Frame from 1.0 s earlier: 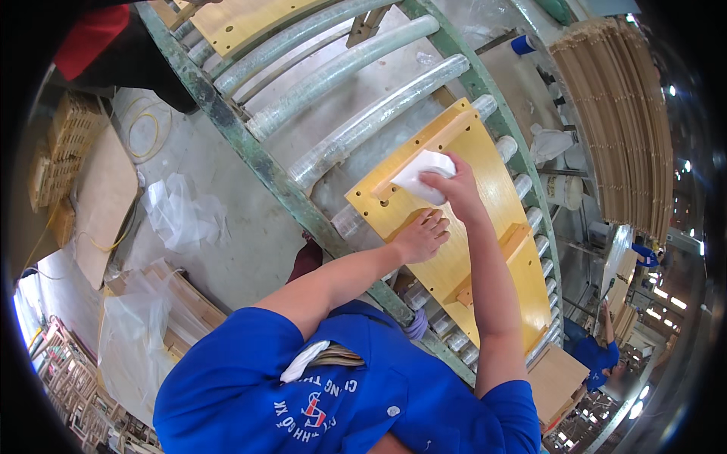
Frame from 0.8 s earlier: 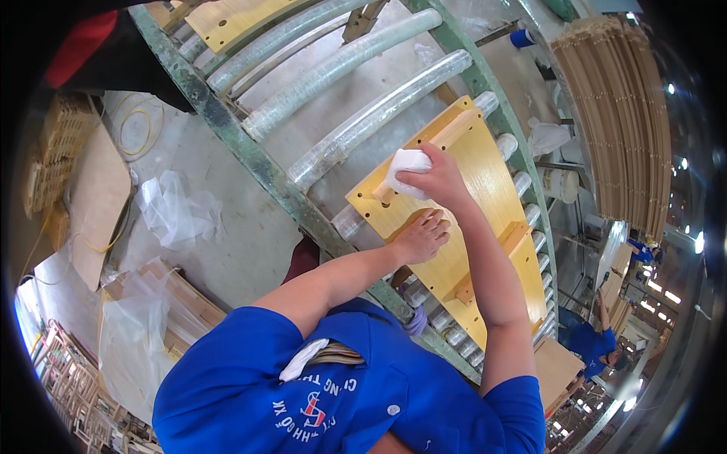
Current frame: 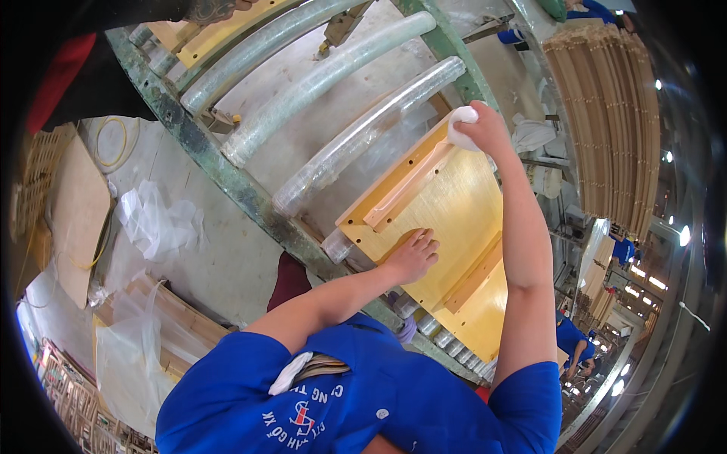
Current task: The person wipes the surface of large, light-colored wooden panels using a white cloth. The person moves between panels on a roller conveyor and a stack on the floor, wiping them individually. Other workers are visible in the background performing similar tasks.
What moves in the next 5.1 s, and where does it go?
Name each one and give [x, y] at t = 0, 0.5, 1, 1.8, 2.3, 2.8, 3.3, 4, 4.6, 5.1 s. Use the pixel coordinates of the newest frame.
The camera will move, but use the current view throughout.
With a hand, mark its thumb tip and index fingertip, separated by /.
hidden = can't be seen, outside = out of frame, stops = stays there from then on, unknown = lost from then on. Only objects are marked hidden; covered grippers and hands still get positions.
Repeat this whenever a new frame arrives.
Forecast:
white wiping cloth: [461, 127] [478, 107] [475, 111] [439, 153] [431, 157] [394, 197] [368, 212] [389, 238] [373, 239] [378, 249]
right hand: [457, 124]/[466, 114] [470, 103]/[485, 98] [468, 105]/[482, 102] [432, 149]/[443, 140] [423, 153]/[435, 144] [387, 197]/[401, 186] [359, 212]/[375, 200] [411, 221]/[392, 214] [373, 234]/[383, 225] [375, 244]/[385, 237]

